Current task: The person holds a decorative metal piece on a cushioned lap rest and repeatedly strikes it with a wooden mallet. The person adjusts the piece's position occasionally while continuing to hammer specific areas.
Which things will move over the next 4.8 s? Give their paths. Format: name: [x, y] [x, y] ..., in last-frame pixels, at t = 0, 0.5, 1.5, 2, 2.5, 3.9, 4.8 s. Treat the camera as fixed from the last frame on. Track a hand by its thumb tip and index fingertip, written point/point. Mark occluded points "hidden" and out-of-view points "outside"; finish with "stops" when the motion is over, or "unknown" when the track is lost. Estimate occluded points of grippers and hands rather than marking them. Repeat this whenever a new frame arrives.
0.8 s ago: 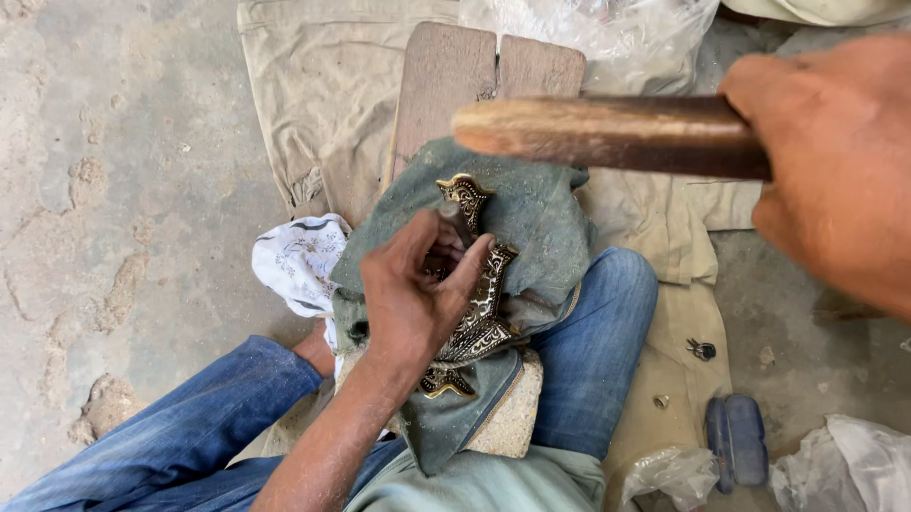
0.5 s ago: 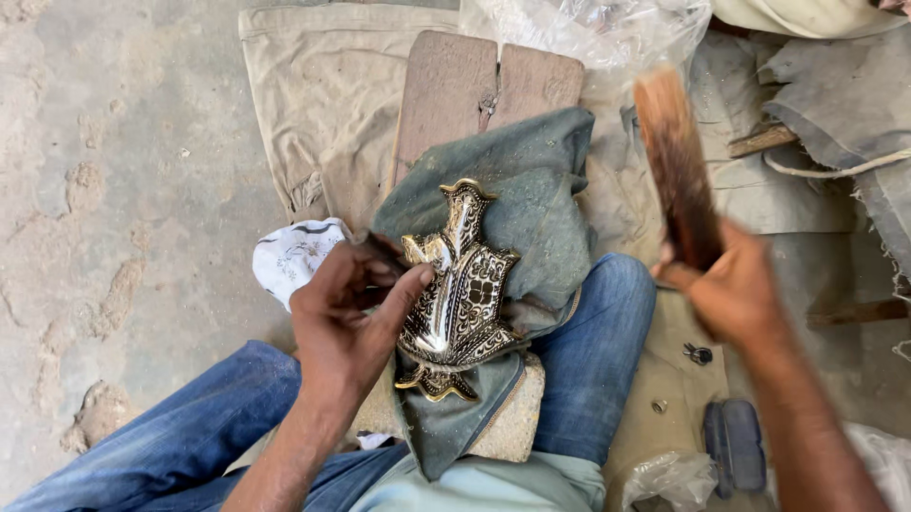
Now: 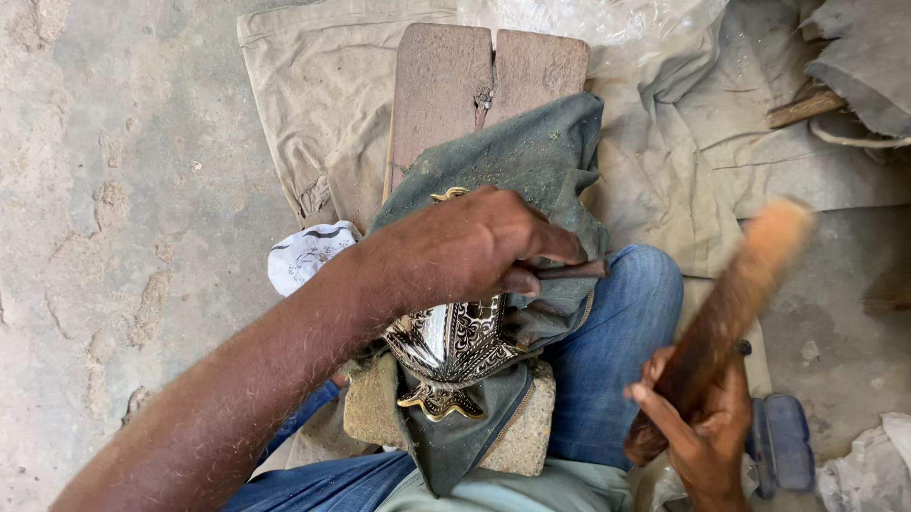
wooden stick mallet: [716, 334] [702, 383] [726, 290] [680, 237] [665, 235] [641, 258] [651, 269]
small metal chisel: [558, 272] [566, 285] [475, 260] [490, 267] [491, 260] [513, 268] [520, 275]
left hand: [546, 297]/[588, 262] [539, 312]/[608, 283] [496, 290]/[481, 251] [503, 287]/[488, 244] [503, 292]/[491, 239] [514, 301]/[516, 249] [523, 307]/[529, 251]
right hand: [645, 386]/[680, 351] [624, 405]/[656, 386] [671, 344]/[699, 300] [754, 290]/[747, 235] [728, 293]/[705, 239] [711, 309]/[691, 261] [706, 324]/[699, 274]

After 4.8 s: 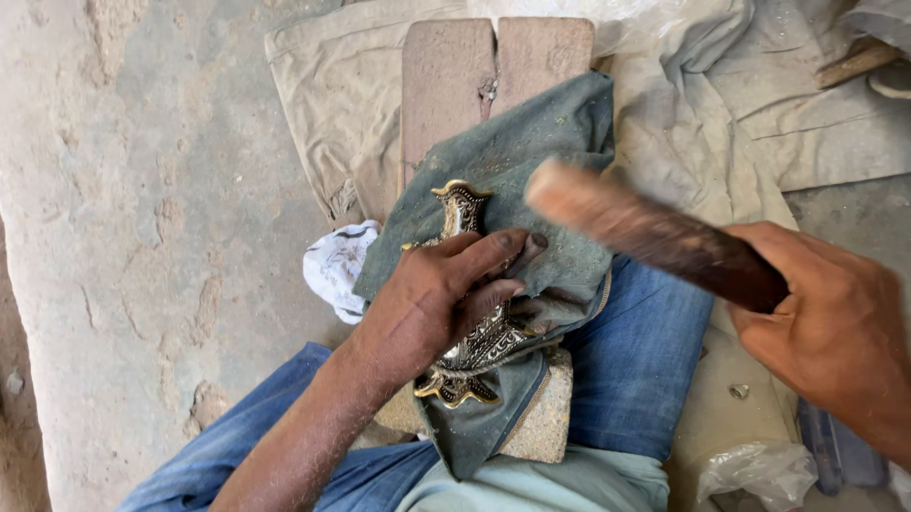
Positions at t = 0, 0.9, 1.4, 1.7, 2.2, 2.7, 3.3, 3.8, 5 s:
wooden stick mallet: [676, 247] [736, 241] [765, 256] [727, 274] [694, 300] [782, 317] [723, 349] [700, 359] [739, 397]
small metal chisel: [518, 259] [523, 262] [529, 265] [534, 269] [543, 278] [545, 287] [551, 301] [553, 306] [557, 313]
left hand: [521, 290]/[527, 234] [519, 291]/[541, 235] [526, 293]/[548, 243] [525, 300]/[561, 252] [528, 310]/[567, 263] [532, 322]/[576, 278] [528, 328]/[581, 288] [523, 333]/[580, 296] [533, 339]/[604, 310]
right hand: [740, 305]/[730, 251] [691, 325]/[706, 294] [710, 316]/[728, 284] [698, 342]/[707, 294] [689, 351]/[701, 333] [687, 353]/[706, 334] [678, 379]/[695, 354] [676, 403]/[694, 381] [676, 402]/[699, 387]

